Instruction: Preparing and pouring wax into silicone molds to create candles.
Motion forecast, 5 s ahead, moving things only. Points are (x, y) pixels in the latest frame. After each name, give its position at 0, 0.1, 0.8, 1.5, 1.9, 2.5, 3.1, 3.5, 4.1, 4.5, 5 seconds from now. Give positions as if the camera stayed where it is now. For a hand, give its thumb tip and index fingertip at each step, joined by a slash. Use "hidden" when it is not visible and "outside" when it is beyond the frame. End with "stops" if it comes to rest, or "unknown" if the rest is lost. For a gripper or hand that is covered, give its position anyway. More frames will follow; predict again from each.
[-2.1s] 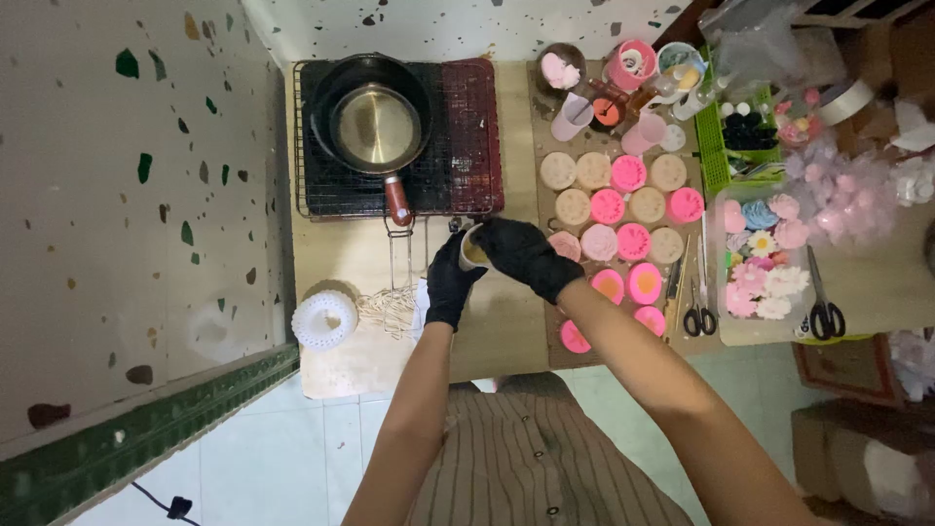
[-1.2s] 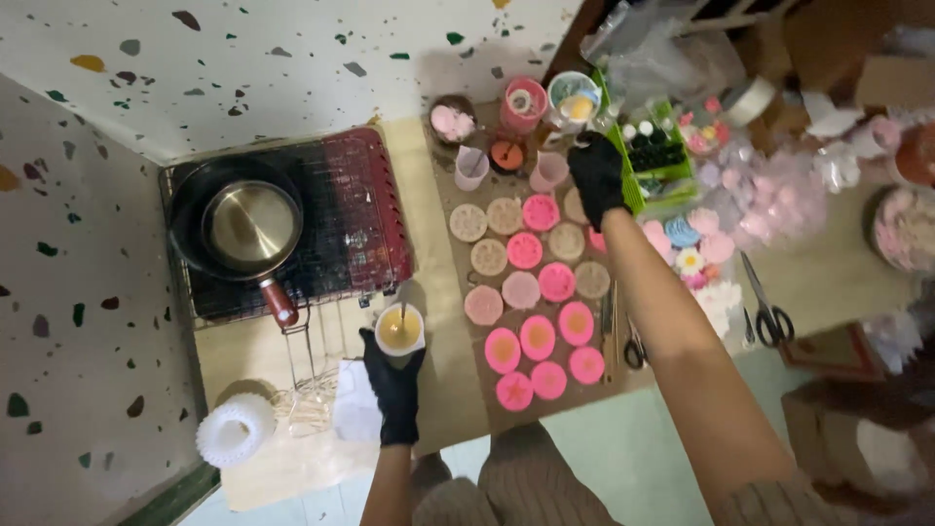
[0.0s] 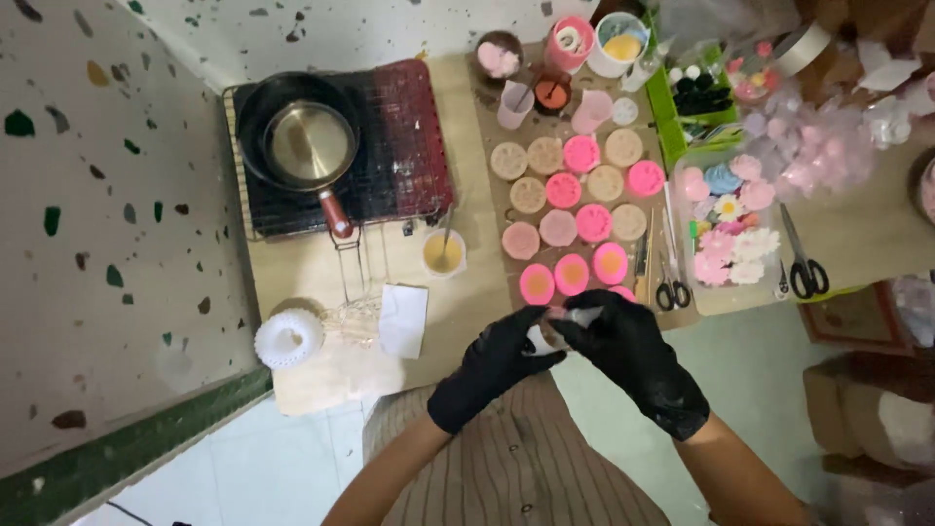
thin metal spoon: (447, 234) (447, 234) (447, 234) (447, 234) (443, 244) (463, 248) (481, 247) stops
small glass bottle with white label: (546, 336) (537, 353) (453, 338) (367, 315) (377, 310) (391, 278) (409, 266) stops
bottle spray cap: (584, 316) (576, 342) (557, 257) hidden hidden hidden hidden hidden hidden hidden hidden
left hand: (559, 358)/(549, 310) (549, 384)/(549, 338) (466, 365)/(463, 321) (392, 335)/(364, 302) (397, 326)/(360, 288) (402, 297)/(378, 258) (404, 293)/(399, 248) stops
right hand: (560, 327)/(575, 310) (556, 349)/(559, 324) (571, 267)/(565, 253) (547, 270)/(550, 257) (444, 226)/(452, 208) (511, 255)/(499, 250) (534, 234)/(522, 236) (531, 229)/(514, 239) stops

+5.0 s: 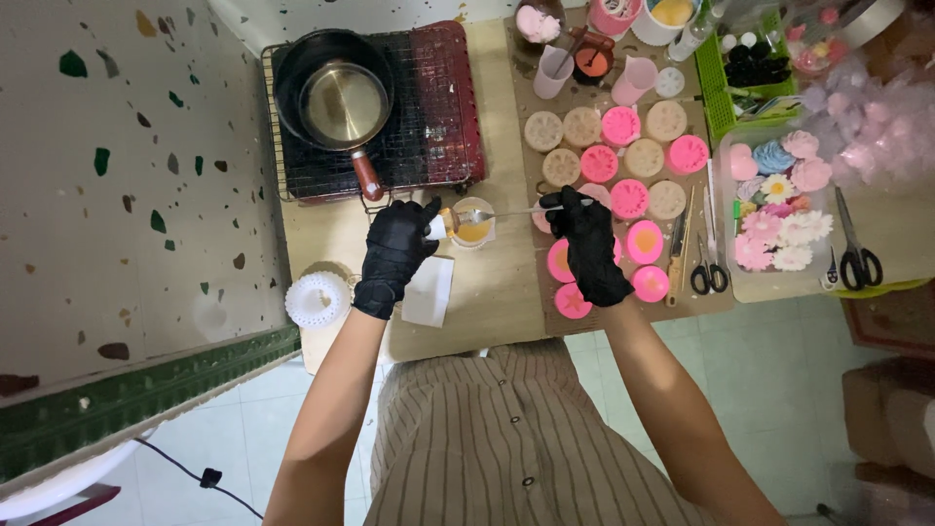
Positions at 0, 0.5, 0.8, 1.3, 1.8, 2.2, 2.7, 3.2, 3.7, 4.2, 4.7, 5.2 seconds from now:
thin metal spoon: (516, 212) (515, 211) (515, 212) (516, 210) (483, 219) hidden hidden hidden hidden hidden hidden hidden
small glass bottle with white label: (443, 224) (443, 223) (443, 223) (445, 219) (434, 213) (414, 258) (412, 253) (410, 250) (407, 247) (409, 247) (415, 241) (439, 236)
left hand: (433, 246)/(439, 205) (434, 245)/(440, 204) (434, 244)/(440, 205) (444, 237)/(439, 200) (451, 233)/(426, 196) (436, 278)/(410, 239) (434, 279)/(406, 237) (435, 273)/(406, 232) (432, 272)/(403, 232) (434, 272)/(405, 232) (440, 266)/(411, 225) (463, 262)/(440, 220)
right hand: (568, 191)/(553, 203) (568, 191)/(553, 203) (568, 190)/(552, 204) (576, 189)/(557, 200) (514, 221)/(498, 212) (468, 227)/(473, 220) (468, 226)/(468, 219) (464, 221)/(465, 215) (460, 213)/(465, 204) (466, 216)/(471, 212) (464, 224)/(471, 217) (467, 234)/(471, 231)

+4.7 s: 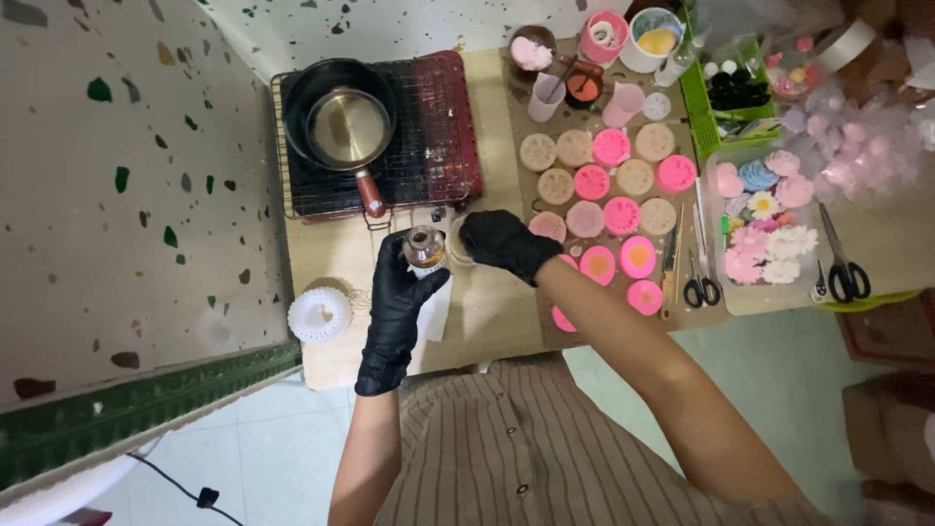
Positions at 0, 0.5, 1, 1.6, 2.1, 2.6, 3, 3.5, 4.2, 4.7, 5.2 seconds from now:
small plastic cup of yellow wax: (465, 240) (465, 240) (465, 240) (465, 240) (465, 240) (465, 240) (465, 240) (465, 240) (485, 241) stops
small glass bottle with white label: (424, 250) (445, 246) (492, 250) (593, 242) (609, 232) (674, 226) (717, 54) (664, 51) (650, 68) stops
bottle spray cap: (576, 250) (576, 250) (610, 238) (689, 210) (683, 215) (740, 199) (755, 38) hidden hidden hidden hidden
left hand: (448, 274)/(420, 235) (471, 270)/(448, 229) (517, 274)/(490, 237) (613, 265)/(588, 219) (621, 255)/(602, 210) (683, 251)/(672, 214) (704, 188)/(663, 146) (493, 302)/(472, 294) (502, 261)/(468, 220) (498, 257)/(477, 221) (495, 256)/(478, 223)
right hand: (468, 237)/(474, 231) (471, 248)/(474, 245) (569, 248)/(573, 244) (678, 226)/(671, 204) (679, 221)/(670, 205) (720, 220)/(707, 199) (733, 45)/(738, 43) (659, 43)/(676, 19) (495, 240)/(492, 236) (491, 243)/(486, 237) (488, 245)/(482, 237)

